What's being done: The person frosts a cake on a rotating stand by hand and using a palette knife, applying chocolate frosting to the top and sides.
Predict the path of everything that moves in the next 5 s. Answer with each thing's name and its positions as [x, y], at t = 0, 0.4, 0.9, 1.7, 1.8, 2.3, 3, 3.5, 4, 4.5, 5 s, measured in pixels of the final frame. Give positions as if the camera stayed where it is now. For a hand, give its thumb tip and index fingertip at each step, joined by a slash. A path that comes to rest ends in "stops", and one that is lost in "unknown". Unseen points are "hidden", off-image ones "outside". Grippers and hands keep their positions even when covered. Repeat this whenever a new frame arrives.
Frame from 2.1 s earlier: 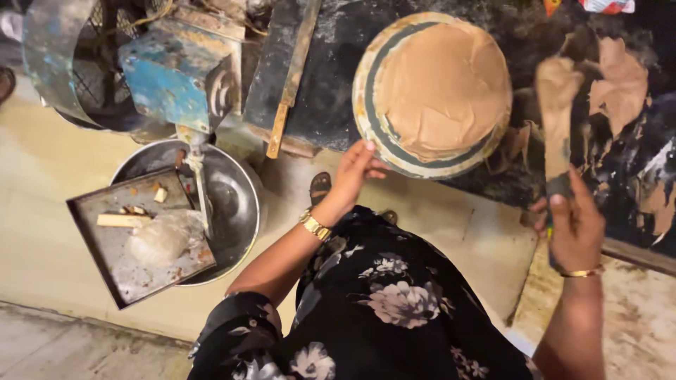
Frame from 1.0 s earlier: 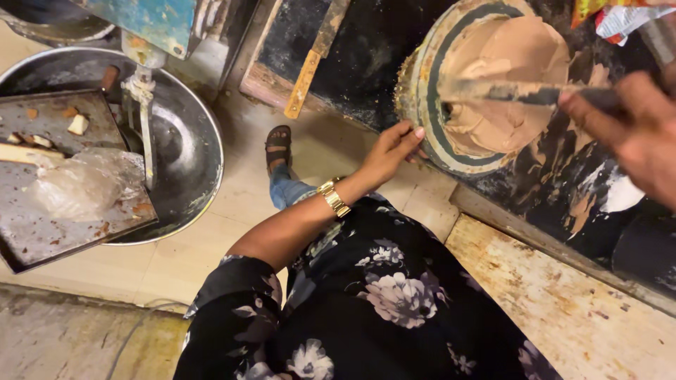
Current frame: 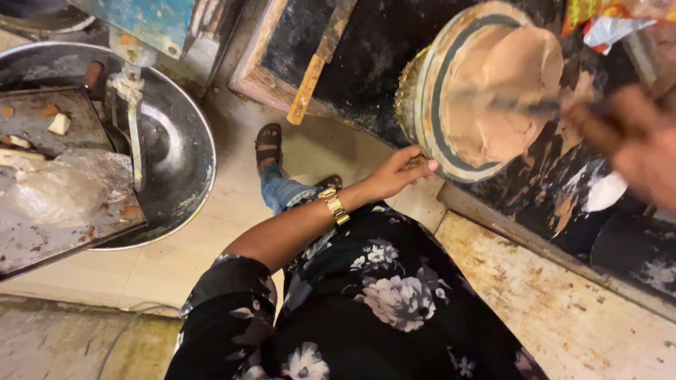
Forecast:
round turntable with chocolate-frosted cake: [486, 93] [486, 95] [487, 98] [493, 96] [485, 94] [468, 77] [457, 88] [448, 88] [454, 90] [448, 89] [457, 85]
dark-handled palette knife: [549, 109] [544, 116] [543, 144] [557, 181] [565, 176] [542, 153] [540, 144] [527, 152] [503, 157] [502, 164] [485, 162]
left hand: [432, 164]/[435, 161] [425, 134]/[429, 130] [424, 146]/[431, 135] [426, 107]/[432, 104] [417, 106]/[422, 104] [388, 99]/[391, 109] [378, 104]/[385, 108] [381, 138]/[381, 145] [412, 168]/[408, 173] [382, 131]/[379, 142] [370, 95]/[376, 106]
right hand: [597, 127]/[564, 105] [592, 140]/[561, 108] [601, 164]/[565, 133] [594, 209]/[576, 183] [590, 217]/[587, 191] [536, 195]/[545, 178] [532, 183]/[541, 163] [523, 185]/[529, 163] [503, 193]/[509, 176] [503, 197]/[507, 182] [485, 196]/[492, 177]

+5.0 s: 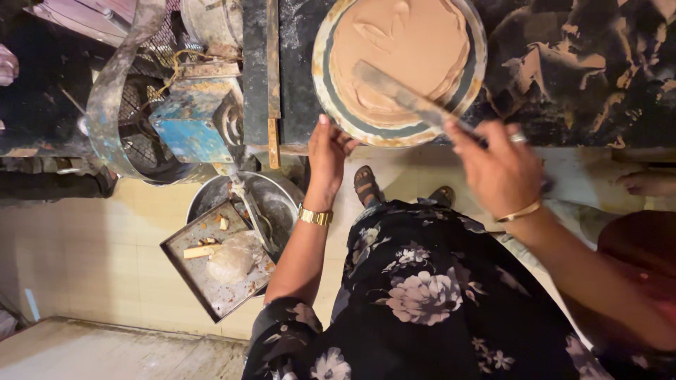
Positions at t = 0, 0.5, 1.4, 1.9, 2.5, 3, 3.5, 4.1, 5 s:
round turntable with chocolate-frosted cake: [399, 58] [394, 61] [400, 62] [391, 63] [397, 62] [390, 69] [388, 61] [385, 64] [391, 60]
dark-handled palette knife: [433, 114] [449, 114] [439, 122] [474, 92] [445, 116] [472, 98] [445, 111] [433, 118] [427, 122]
left hand: [322, 120]/[340, 122] [380, 150]/[390, 153] [328, 126]/[344, 127] [340, 128]/[358, 136] [332, 127]/[343, 128] [320, 122]/[334, 119] [389, 160]/[394, 151] [387, 160]/[395, 160] [339, 131]/[345, 129]
right hand: [463, 145]/[451, 124] [477, 155]/[467, 132] [463, 164]/[452, 140] [502, 136]/[493, 118] [474, 157]/[463, 132] [491, 130]/[482, 112] [470, 152]/[460, 129] [459, 153]/[448, 130] [452, 159]/[444, 136]

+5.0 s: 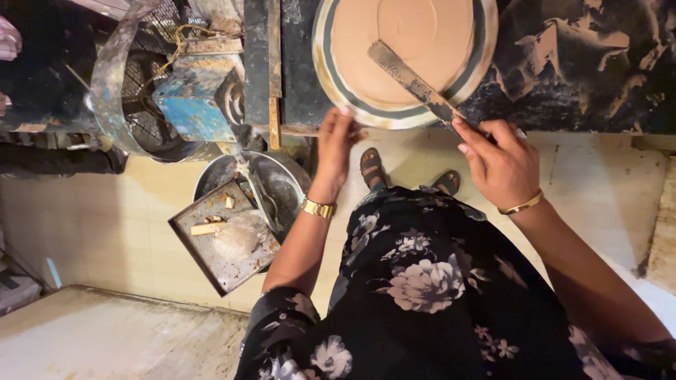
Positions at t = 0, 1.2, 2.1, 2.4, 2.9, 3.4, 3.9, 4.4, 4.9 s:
round turntable with chocolate-frosted cake: [405, 38] [392, 30] [385, 29] [395, 24] [390, 27] [408, 51] [403, 46] [396, 45] [397, 50]
dark-handled palette knife: [439, 107] [635, 100] [501, 118] [602, 91] outside [648, 80] [581, 101] [614, 80] [590, 112]
left hand: [345, 113]/[352, 111] [358, 119]/[364, 130] [338, 108]/[347, 117] [340, 115]/[355, 120] [353, 114]/[368, 123] [332, 107]/[346, 107] [341, 110]/[359, 114] [343, 116]/[360, 114] [345, 116]/[361, 112]
right hand: [463, 147]/[456, 123] [602, 140]/[626, 106] [525, 152]/[530, 131] [590, 111]/[601, 92] [620, 5]/outside [646, 115]/[654, 81] [582, 133]/[591, 109] [600, 121]/[633, 93] [581, 142]/[578, 143]

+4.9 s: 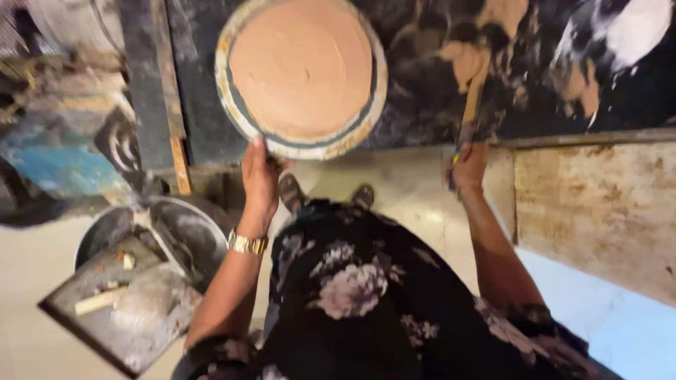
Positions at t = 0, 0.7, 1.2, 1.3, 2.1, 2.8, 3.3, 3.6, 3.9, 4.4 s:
round turntable with chocolate-frosted cake: [301, 74] [324, 69] [326, 69] [321, 67] [334, 60] [331, 67] [325, 67] [316, 72] stops
dark-handled palette knife: [468, 120] [447, 109] [357, 116] [376, 96] [333, 34] [377, 53] [361, 61] [371, 59] [373, 59] [368, 65]
left hand: [257, 140]/[274, 134] [294, 143]/[306, 147] [292, 139]/[303, 142] [294, 140]/[306, 143] [321, 131]/[336, 129] [293, 130]/[328, 121] [285, 135]/[330, 118] [244, 117]/[283, 89] [262, 125]/[312, 105] [259, 128]/[306, 104]
right hand: [466, 145]/[464, 147] [466, 160]/[463, 139] [402, 147]/[384, 128] [421, 117]/[404, 99] [350, 20]/[359, 16] [425, 38]/[387, 35] [402, 44]/[370, 41] [403, 54]/[383, 40] [424, 47]/[383, 44] [420, 48]/[378, 45]

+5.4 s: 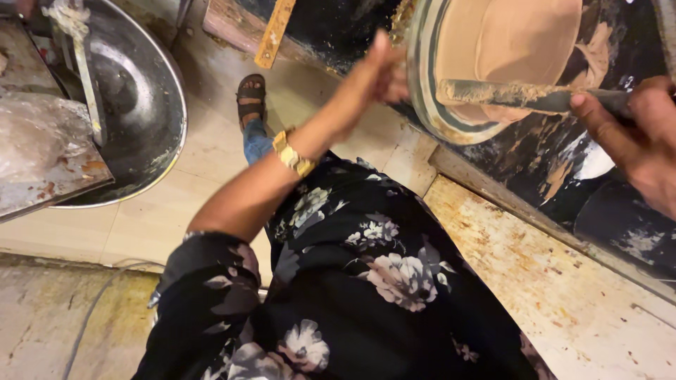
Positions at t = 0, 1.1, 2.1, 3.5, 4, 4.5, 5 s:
round turntable with chocolate-frosted cake: [495, 53] [495, 53] [491, 52] [500, 64] [502, 51] [494, 33] [488, 35]
dark-handled palette knife: [553, 99] [554, 108] [552, 109] [574, 136] [563, 138] [546, 150] [578, 92]
left hand: [375, 48]/[412, 52] [347, 2]/outside [373, 37]/[404, 50] [447, 81]/[449, 65] [393, 16]/outside [385, 50]/[380, 38] [404, 79]/[403, 77]
right hand: [629, 131]/[591, 92] [609, 136]/[581, 105] [615, 132]/[584, 100] [587, 192]/[581, 170] [573, 194]/[574, 174] [553, 191]/[560, 172] [611, 130]/[596, 86]

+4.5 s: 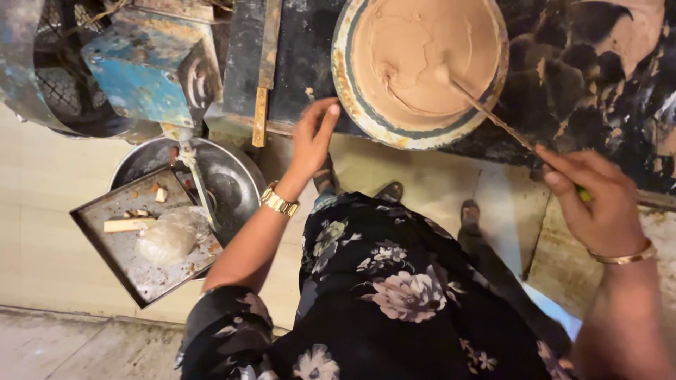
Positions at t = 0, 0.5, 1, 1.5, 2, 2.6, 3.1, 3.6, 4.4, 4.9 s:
round turntable with chocolate-frosted cake: [420, 60] [432, 59] [442, 60] [437, 59] [414, 64] [396, 51] [383, 60] [387, 59] [405, 70] [410, 71]
dark-handled palette knife: [518, 137] [459, 88] [440, 46] [467, 79] [568, 172] [485, 167] [462, 152] [489, 138] [476, 125] [469, 130]
left hand: [335, 112]/[335, 104] [370, 124]/[373, 121] [383, 131]/[385, 127] [329, 63]/[343, 50] [336, 115]/[341, 101] [311, 102]/[319, 97] [293, 94]/[304, 88] [296, 93]/[307, 85] [319, 112]/[334, 116] [319, 108]/[333, 119]
right hand: [548, 176]/[544, 154] [506, 107]/[470, 77] [492, 53]/[447, 30] [517, 93]/[474, 68] [590, 206]/[585, 187] [489, 181]/[484, 188] [472, 173]/[471, 164] [491, 155]/[497, 136] [473, 149]/[487, 118] [468, 150]/[478, 118]

